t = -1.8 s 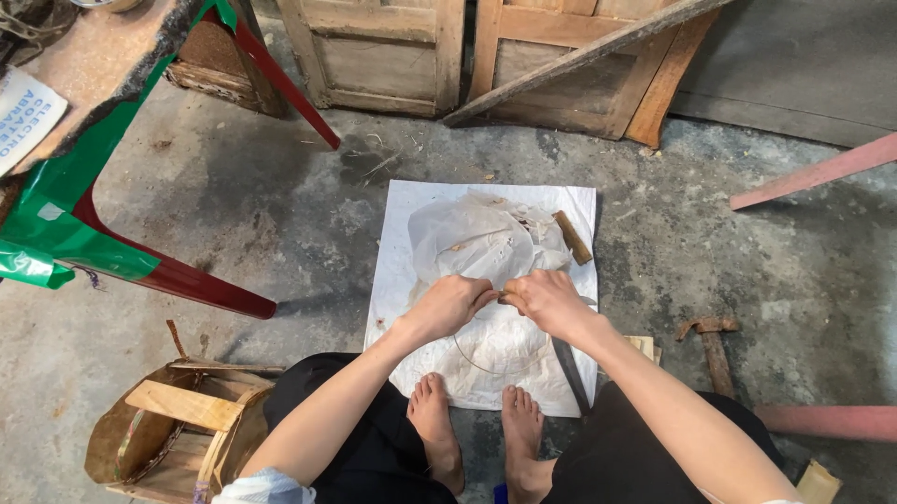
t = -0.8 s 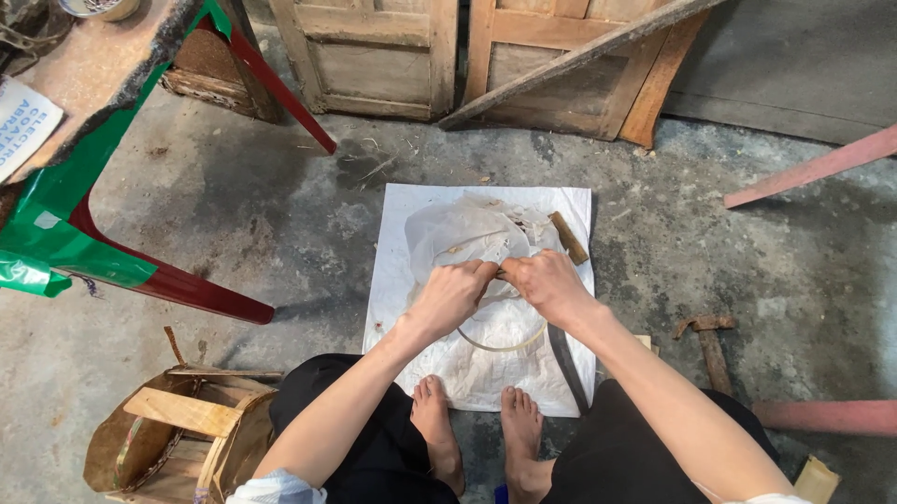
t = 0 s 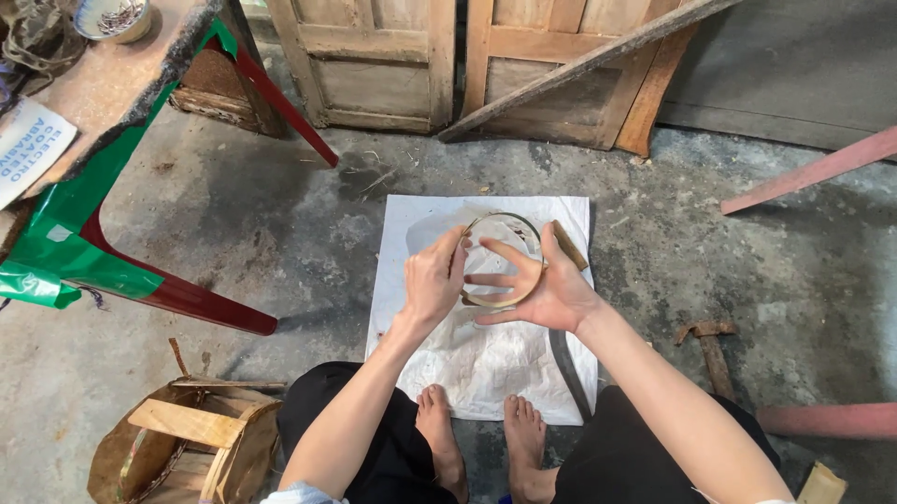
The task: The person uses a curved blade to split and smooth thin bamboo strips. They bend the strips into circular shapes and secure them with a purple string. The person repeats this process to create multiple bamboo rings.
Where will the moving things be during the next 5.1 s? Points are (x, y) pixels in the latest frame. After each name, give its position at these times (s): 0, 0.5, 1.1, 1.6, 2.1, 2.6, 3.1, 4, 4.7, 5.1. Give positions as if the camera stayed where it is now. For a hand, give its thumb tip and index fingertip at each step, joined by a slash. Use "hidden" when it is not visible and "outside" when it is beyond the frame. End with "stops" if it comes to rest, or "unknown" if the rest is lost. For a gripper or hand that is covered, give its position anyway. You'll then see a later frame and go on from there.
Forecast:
thin bamboo strip: (534, 284) (539, 286) (541, 288) (505, 329) (501, 354) (499, 363) (501, 370) (500, 381) stops
left hand: (461, 245)/(470, 231) (466, 251)/(468, 236) (467, 251)/(468, 236) (481, 269)/(482, 268) (487, 279)/(483, 290) (485, 294)/(481, 295) (474, 297)/(477, 291) (469, 307)/(479, 306) (474, 308)/(480, 312) (476, 304)/(474, 311)
right hand: (555, 217)/(482, 237) (548, 218)/(482, 245) (543, 223)/(487, 257) (507, 267)/(492, 238) (502, 272)/(496, 267) (502, 281)/(496, 282) (512, 284)/(488, 266) (516, 295)/(484, 283) (499, 303)/(485, 294) (503, 298)/(494, 294)

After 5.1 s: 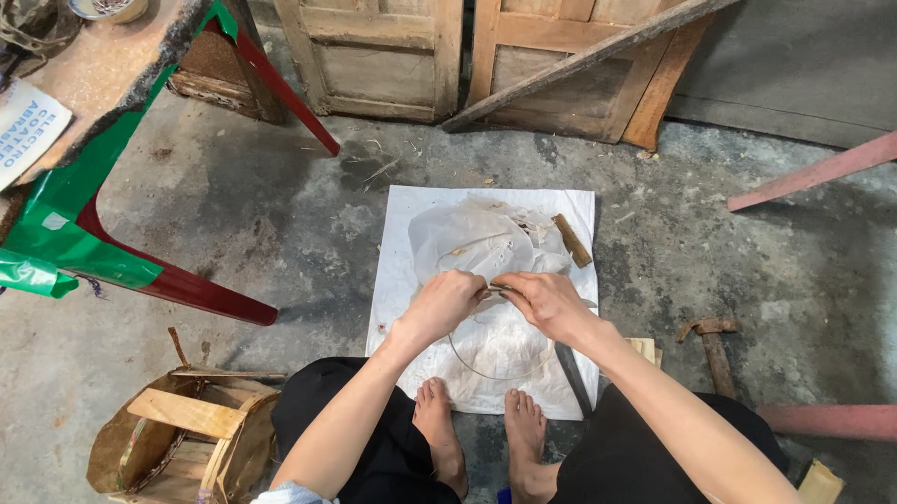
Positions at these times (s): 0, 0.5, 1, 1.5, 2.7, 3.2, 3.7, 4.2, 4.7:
thin bamboo strip: (498, 379) (498, 384) (499, 378) (501, 385) (503, 361) (500, 336) (488, 309) (480, 292) (480, 293)
left hand: (477, 296)/(475, 303) (478, 300)/(475, 306) (483, 291)/(481, 282) (488, 300)/(495, 278) (493, 273)/(495, 267) (477, 242)/(476, 271) (461, 227)/(492, 242) (459, 224)/(470, 238) (460, 225)/(477, 241)
right hand: (505, 290)/(496, 286) (503, 299)/(492, 287) (507, 291)/(497, 280) (514, 294)/(503, 269) (510, 274)/(520, 287) (528, 255)/(533, 267) (540, 242)/(543, 259) (545, 239)/(534, 250) (549, 230)/(550, 251)

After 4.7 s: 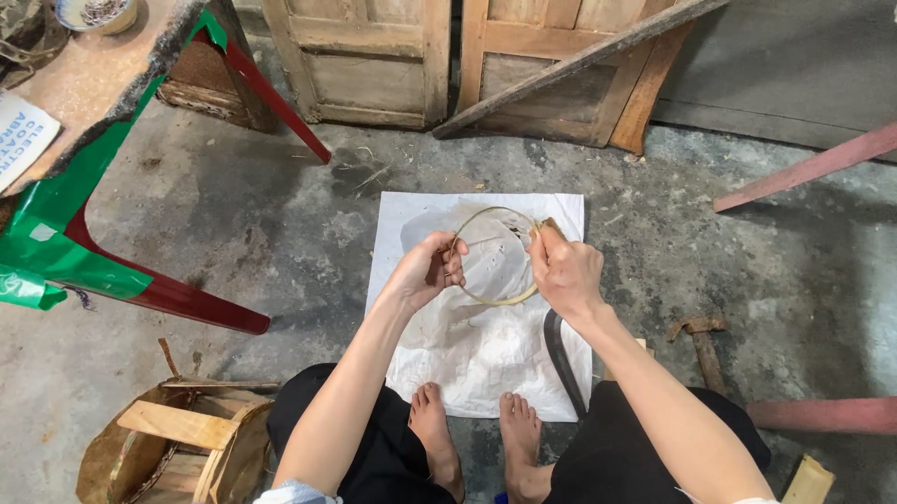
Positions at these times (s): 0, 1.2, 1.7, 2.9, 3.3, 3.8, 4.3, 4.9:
thin bamboo strip: (472, 297) (467, 341) (470, 344) (489, 360) stops
left hand: (452, 229)/(468, 246) (477, 251)/(480, 275) (480, 260)/(473, 284) (477, 268)/(483, 268) (479, 269)/(482, 275) (476, 270)/(480, 272) (473, 271)/(476, 271) (470, 279)/(469, 277)
right hand: (539, 234)/(540, 254) (504, 265)/(496, 254) (496, 273)/(491, 263) (499, 274)/(504, 282) (496, 276)/(491, 273) (502, 292)/(495, 259) (502, 278)/(490, 271) (500, 280)/(490, 268)

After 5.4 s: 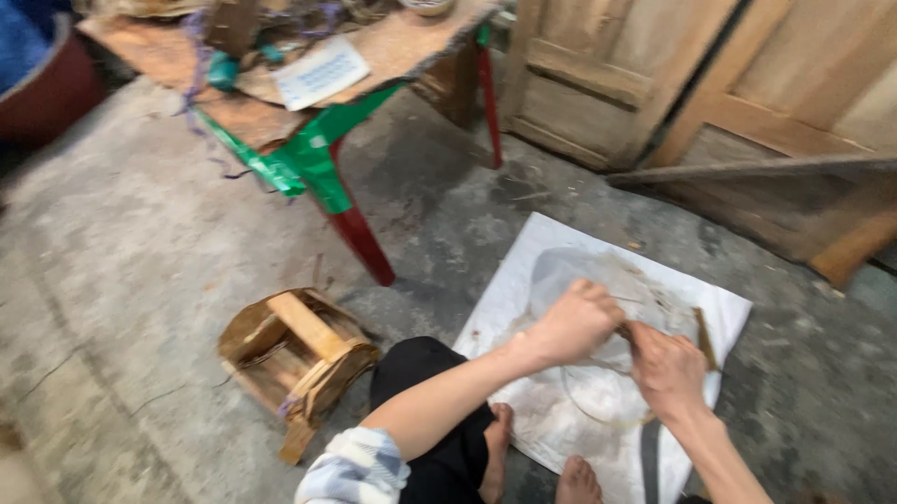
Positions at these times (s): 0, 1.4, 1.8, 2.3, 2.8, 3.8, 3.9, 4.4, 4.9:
thin bamboo strip: (596, 419) (606, 358) (613, 359) (618, 356) (608, 352) (603, 381) (598, 377) (602, 403) (606, 414)
left hand: (609, 330)/(609, 326) (607, 288)/(617, 301) (620, 285)/(629, 299) (624, 291)/(630, 308) (624, 272)/(629, 281) (627, 292)/(629, 301) (622, 281)/(633, 281) (651, 322)/(653, 320) (630, 322)/(629, 329)
right hand: (638, 341)/(630, 328) (700, 323)/(692, 334) (704, 319)/(688, 333) (724, 316)/(706, 314) (708, 315)/(703, 333) (672, 323)/(678, 346) (677, 324)/(679, 340) (651, 331)/(659, 347) (646, 339)/(640, 347)

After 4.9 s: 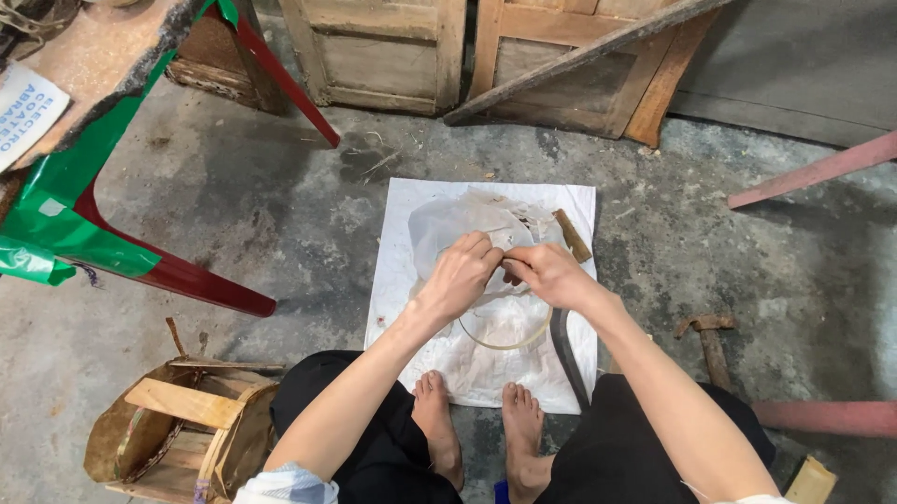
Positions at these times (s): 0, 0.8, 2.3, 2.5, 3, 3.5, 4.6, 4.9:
thin bamboo strip: (500, 347) (535, 299) (534, 275) (555, 297) (555, 363) (549, 352) (519, 219) (517, 209)
left hand: (491, 256)/(493, 261) (468, 228)/(470, 223) (446, 210)/(448, 210) (467, 219)/(470, 219) (500, 242)/(507, 249) (512, 229)/(516, 236) (478, 118)/(480, 117) (478, 126)/(479, 127)
right hand: (509, 265)/(508, 273) (566, 210)/(484, 235) (602, 198)/(588, 190) (603, 198)/(587, 187) (587, 246)/(578, 200) (583, 212)/(588, 217) (509, 116)/(515, 119) (505, 116)/(506, 120)

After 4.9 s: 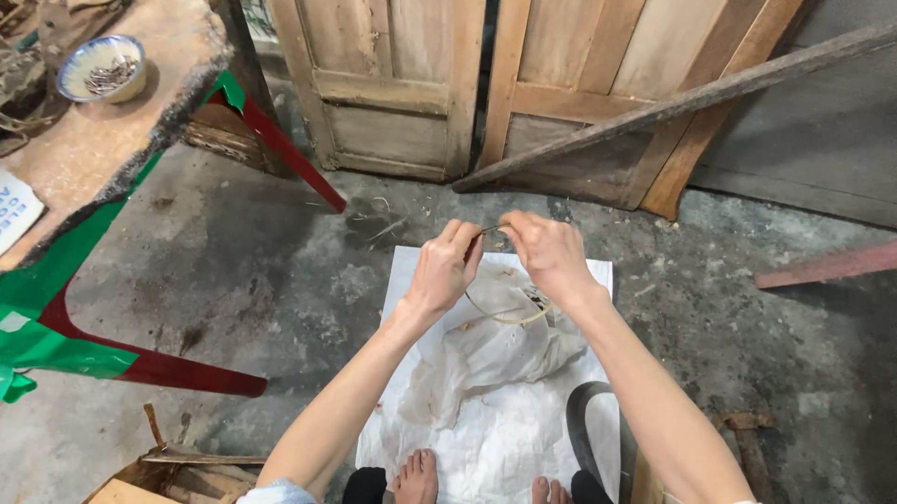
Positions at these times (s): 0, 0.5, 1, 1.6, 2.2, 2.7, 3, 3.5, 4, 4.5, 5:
thin bamboo strip: (514, 321) (531, 303) (523, 307) (492, 344) (491, 348) (487, 354) (490, 351) (493, 376) (465, 357) (397, 336) (426, 362)
left hand: (478, 237)/(479, 238) (467, 239)/(469, 241) (463, 240)/(464, 244) (467, 265)/(467, 272) (471, 266)/(470, 270) (471, 271)/(475, 263) (475, 267)/(471, 269) (480, 292)/(486, 271) (391, 278)/(397, 261) (487, 337)/(494, 299) (505, 324)/(521, 323)
right hand: (506, 226)/(506, 227) (550, 204)/(515, 222) (535, 222)/(518, 248) (498, 274)/(489, 254) (491, 268)/(484, 266) (488, 268)/(485, 273) (489, 268)/(486, 272) (498, 289)/(493, 286) (553, 295)/(542, 287) (528, 302)/(528, 295) (542, 319)/(539, 304)

